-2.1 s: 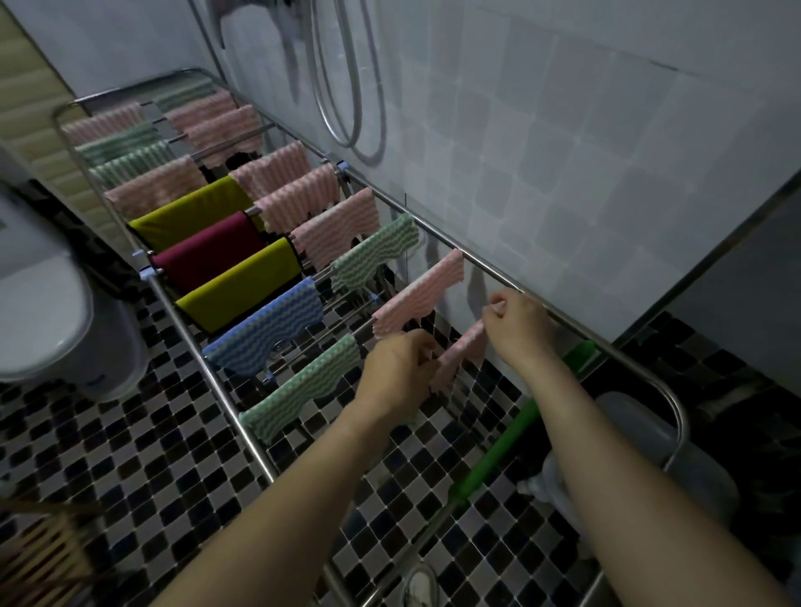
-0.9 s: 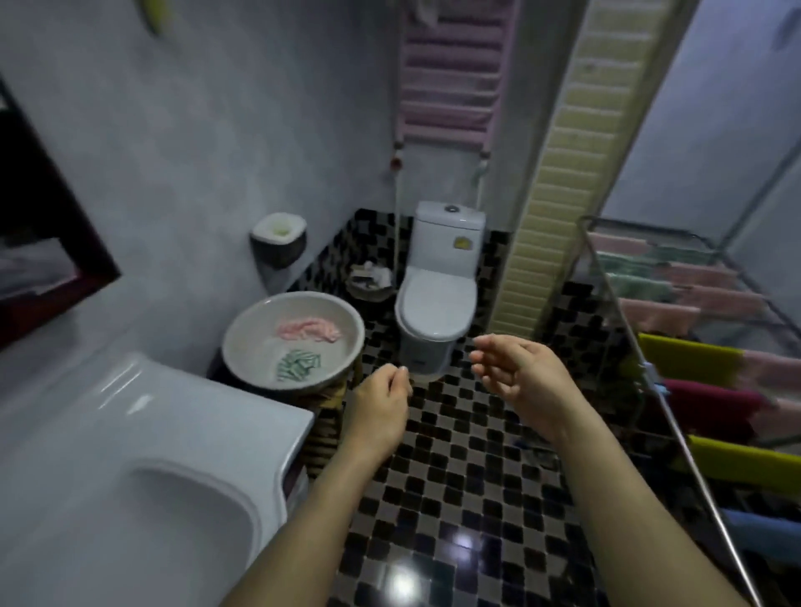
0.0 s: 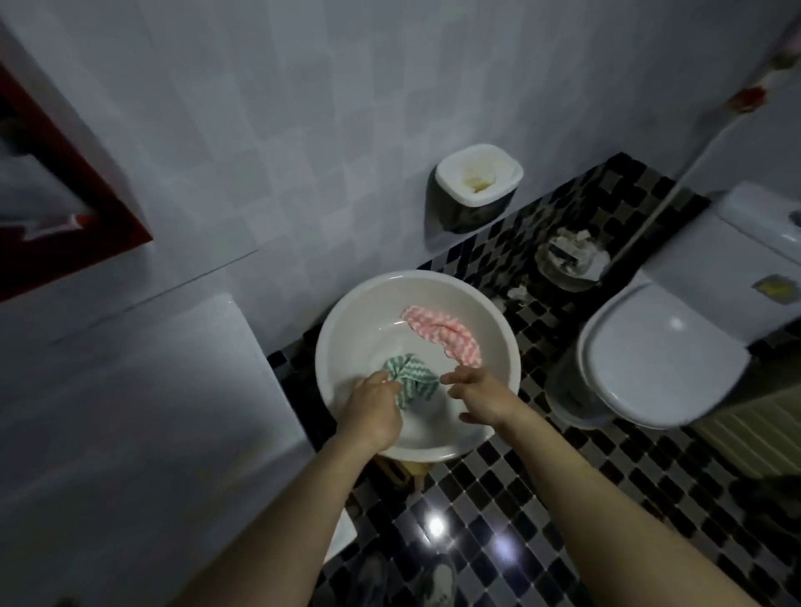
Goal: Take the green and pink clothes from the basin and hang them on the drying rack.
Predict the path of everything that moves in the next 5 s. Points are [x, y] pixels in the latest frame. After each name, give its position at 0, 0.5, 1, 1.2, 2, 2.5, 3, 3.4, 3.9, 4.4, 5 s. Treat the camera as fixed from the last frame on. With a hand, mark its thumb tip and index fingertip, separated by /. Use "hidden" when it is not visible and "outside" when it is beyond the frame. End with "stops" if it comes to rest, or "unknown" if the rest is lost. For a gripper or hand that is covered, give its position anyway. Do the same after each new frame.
green and white striped cloth: [411, 378] [406, 369] [394, 384] [389, 390] [473, 409] [589, 435] outside outside hidden hidden outside
pink and white striped cloth: [444, 333] [444, 333] [434, 333] [438, 336] [537, 380] [721, 553] outside hidden hidden hidden outside
left hand: [388, 398]/[400, 378] [400, 392]/[408, 382] [383, 335]/[397, 328] [402, 337]/[410, 332] [554, 342]/[557, 360] [699, 395]/[759, 352] unknown
right hand: [454, 388]/[443, 381] [419, 393]/[412, 381] [450, 351]/[458, 356] [438, 355]/[439, 362] [585, 348]/[568, 340] [748, 438]/[695, 410] outside unknown

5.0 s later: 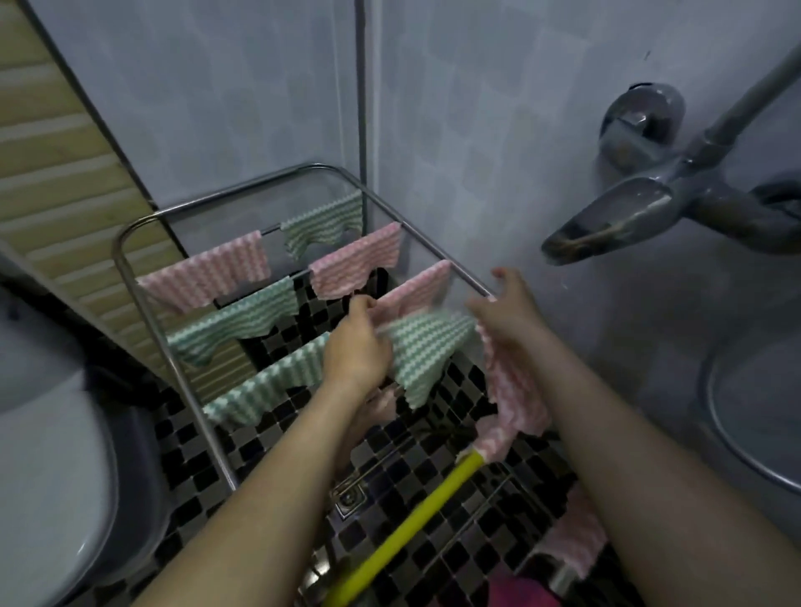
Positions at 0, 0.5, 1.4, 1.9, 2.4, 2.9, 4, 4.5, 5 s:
green and white striped cloth: [425, 347] [449, 351] [461, 342] [460, 353] stops
pink and white striped cloth: [513, 386] [514, 387] [517, 381] [542, 426] outside hidden hidden hidden hidden
left hand: [384, 330]/[379, 305] [416, 366]/[417, 369] [425, 354]/[434, 342] [523, 397]/[526, 404] outside unknown
right hand: [470, 302]/[483, 279] [473, 322]/[484, 329] [501, 305]/[499, 315] [542, 384]/[529, 343] outside unknown

